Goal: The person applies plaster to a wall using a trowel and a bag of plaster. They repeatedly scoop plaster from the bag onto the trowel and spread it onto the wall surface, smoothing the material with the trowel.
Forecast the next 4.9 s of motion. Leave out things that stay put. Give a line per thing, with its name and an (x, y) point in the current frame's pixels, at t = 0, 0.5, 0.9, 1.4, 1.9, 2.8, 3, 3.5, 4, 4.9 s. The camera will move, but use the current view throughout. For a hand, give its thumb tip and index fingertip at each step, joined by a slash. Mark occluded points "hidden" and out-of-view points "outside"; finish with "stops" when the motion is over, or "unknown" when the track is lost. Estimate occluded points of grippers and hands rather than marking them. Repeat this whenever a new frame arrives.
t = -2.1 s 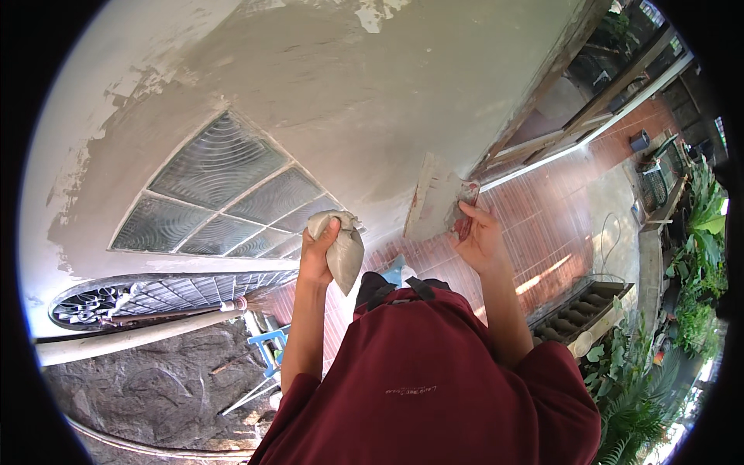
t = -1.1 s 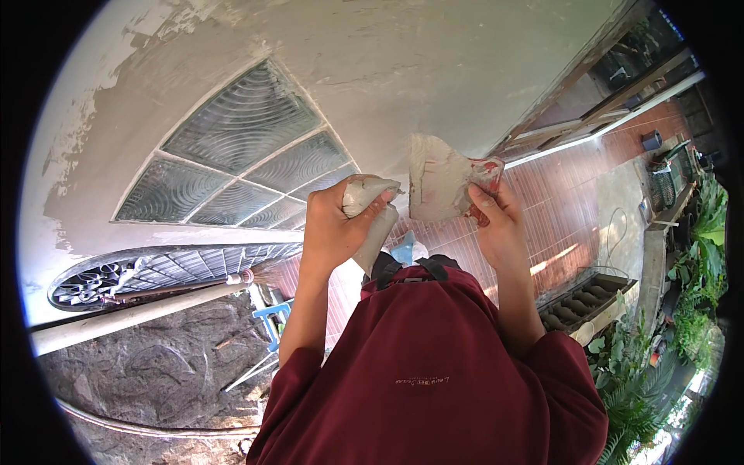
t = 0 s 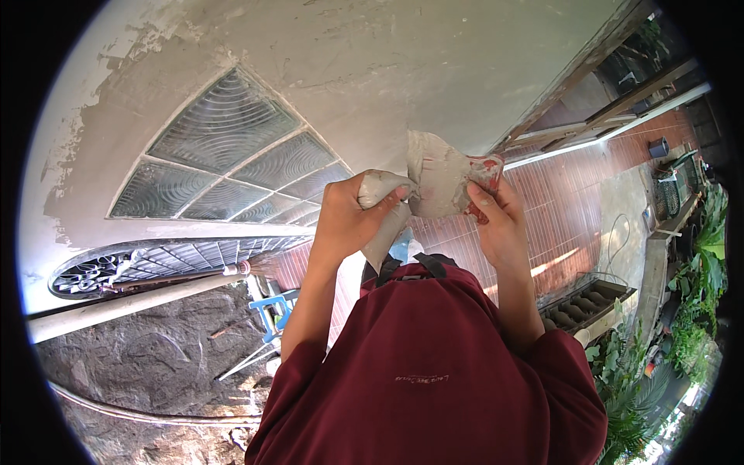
plastic bag of gray plaster: (385, 216) (377, 224) (368, 214) (346, 217) (303, 239) (265, 252) (255, 254) stops
red plaster-coated trowel: (449, 177) (451, 177) (451, 181) (456, 177) (447, 155) (381, 158) (350, 175) (323, 207) (327, 203) (346, 190)
left hand: (404, 193)/(397, 189) (397, 198)/(390, 194) (384, 182)/(378, 179) (346, 186)/(350, 180) (284, 208)/(294, 202) (256, 222)/(263, 216) (258, 231)/(261, 223) (270, 237)/(273, 229) (268, 227)/(273, 223) (272, 230)/(286, 218)
right hand: (475, 184)/(465, 165) (478, 184)/(468, 166) (475, 187)/(465, 168) (487, 181)/(479, 162) (475, 166)/(464, 152) (415, 173)/(408, 145) (383, 191)/(372, 166) (347, 228)/(344, 201) (355, 222)/(350, 196) (373, 199)/(366, 180)

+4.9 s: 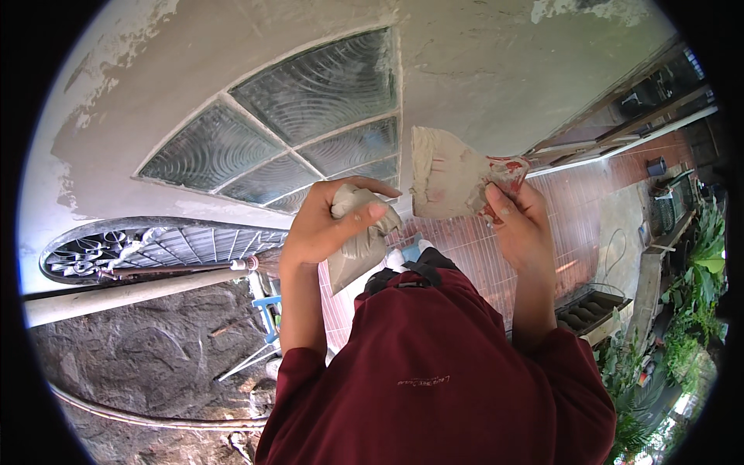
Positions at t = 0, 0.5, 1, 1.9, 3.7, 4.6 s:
plastic bag of gray plaster: (359, 235) (375, 252) (378, 255) (399, 271) (368, 271) (372, 275)
red plaster-coated trowel: (459, 176) (451, 175) (451, 175) (398, 180) (388, 224) (411, 229)
left hand: (387, 205)/(390, 197) (406, 212)/(408, 194) (387, 196)/(412, 185) (382, 229)/(400, 218) (365, 239)/(374, 242) (375, 243)/(380, 252)
right hand: (491, 186)/(476, 169) (476, 184)/(466, 177) (472, 186)/(464, 174) (422, 173)/(412, 165) (371, 194)/(369, 184) (386, 176)/(388, 182)

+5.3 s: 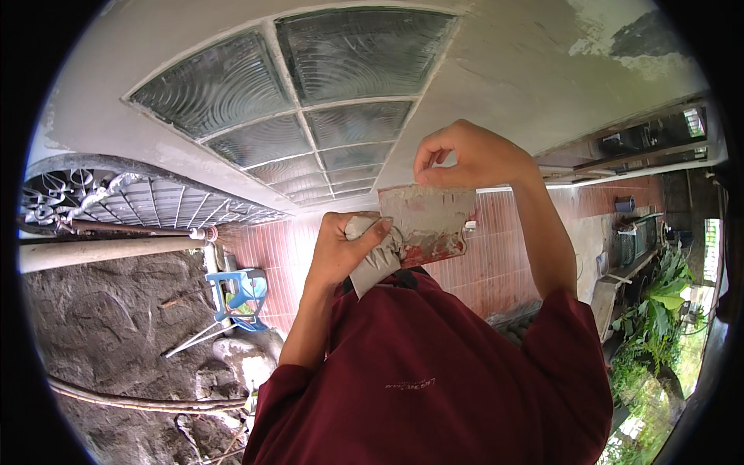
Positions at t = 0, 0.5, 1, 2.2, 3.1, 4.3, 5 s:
plastic bag of gray plaster: (373, 256) (399, 250) (453, 248) (371, 208) (376, 194) (394, 192) (392, 188)
red plaster-coated trowel: (427, 222) (453, 233) (500, 250) (593, 123) (673, 86) (629, 75) hidden
left hand: (388, 225)/(388, 235) (420, 221)/(418, 226) (478, 227)/(474, 231) (360, 157)/(383, 160) (363, 145)/(385, 150) (375, 146)/(399, 152) (375, 141)/(397, 149)
right hand: (425, 179)/(424, 175) (516, 182)/(495, 184) (471, 363)/(469, 366) (590, 133)/(592, 126) (660, 101)/(681, 96) (622, 104)/(640, 88) unknown

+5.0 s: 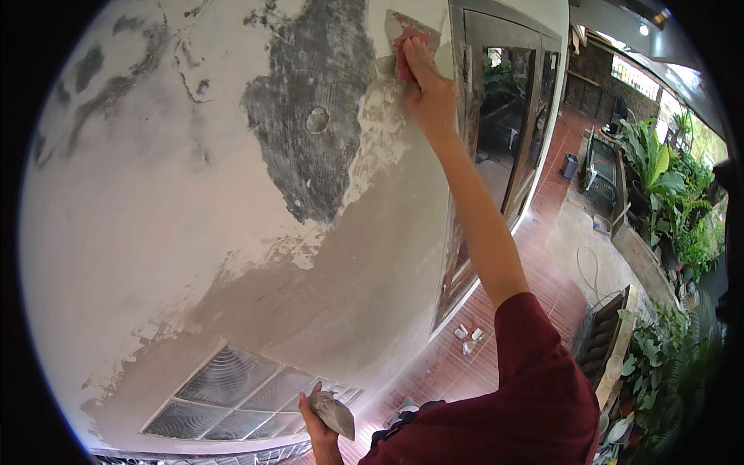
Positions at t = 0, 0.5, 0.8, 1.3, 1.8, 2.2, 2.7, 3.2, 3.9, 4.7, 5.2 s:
plastic bag of gray plaster: (332, 414) (328, 411) (332, 412) (317, 419) (318, 424) (315, 425) (320, 432) (330, 419) (356, 386) (346, 377) (340, 376)
red plaster-coated trowel: (410, 43) (388, 166) (419, 130) (382, 139) (428, 134) (296, 285) (475, 133) (330, 252) (435, 345) (407, 368) (395, 375)
left hand: (297, 394)/(319, 385) (292, 391)/(315, 381) (295, 395)/(318, 383) (288, 408)/(308, 403) (295, 410)/(309, 406) (294, 412)/(307, 407) (301, 418)/(312, 412) (310, 405)/(324, 400) (370, 385)/(372, 359) (369, 373)/(361, 357) (356, 369)/(349, 358)
right hand: (423, 78)/(408, 42) (396, 192)/(383, 161) (431, 164)/(430, 132) (385, 175)/(372, 137) (426, 166)/(437, 130) (326, 311)/(316, 274) (466, 161)/(478, 129) (356, 294)/(348, 257) (456, 351)/(451, 346) (430, 375)/(425, 364) (418, 382)/(411, 370)

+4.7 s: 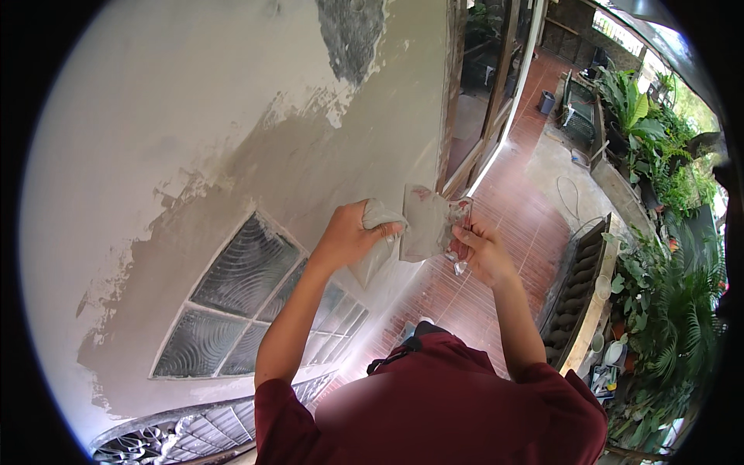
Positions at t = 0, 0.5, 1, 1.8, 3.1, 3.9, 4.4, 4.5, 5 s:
plastic bag of gray plaster: (375, 241) (367, 246) (368, 252) (337, 309) (346, 310) (334, 336) (329, 322) (339, 323) (331, 350)
red plaster-coated trowel: (434, 224) (421, 236) (419, 243) (434, 82) (424, 37) (421, 60) (343, 177) (395, 154) (364, 96)
left hand: (400, 228)/(388, 219) (383, 233)/(374, 226) (386, 241)/(373, 232) (345, 289)/(337, 288) (351, 288)/(349, 287) (330, 314)/(330, 312) (300, 307)/(323, 299) (312, 309)/(330, 299) (313, 345)/(319, 330)
right hand: (457, 226)/(449, 219) (445, 239)/(436, 230) (442, 246)/(432, 233) (432, 106)/(440, 85) (422, 69)/(428, 42) (414, 87)/(422, 55) (364, 199)/(360, 174) (394, 164)/(397, 139) (368, 130)/(370, 95)

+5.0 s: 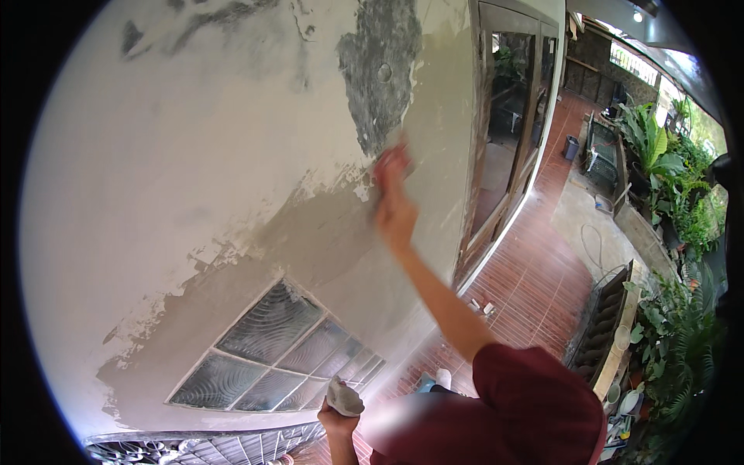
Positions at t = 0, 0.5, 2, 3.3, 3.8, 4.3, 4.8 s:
plastic bag of gray plaster: (344, 399) (366, 372) (359, 384) (345, 397) (346, 395) (346, 391) (355, 386)
red plaster-coated trowel: (392, 164) (434, 261) (387, 345) (423, 170) (426, 120) (389, 115) (425, 62)
left hand: (327, 393)/(335, 380) (340, 357)/(352, 348) (373, 373)/(364, 367) (341, 376)/(336, 374) (345, 376)/(340, 374) (345, 373)/(342, 370) (354, 368)/(349, 364)
right hand: (395, 197)/(397, 164) (446, 280)/(446, 263) (406, 336)/(399, 330) (424, 197)/(422, 179) (429, 152)/(433, 120) (388, 159)/(389, 121) (430, 95)/(430, 62)

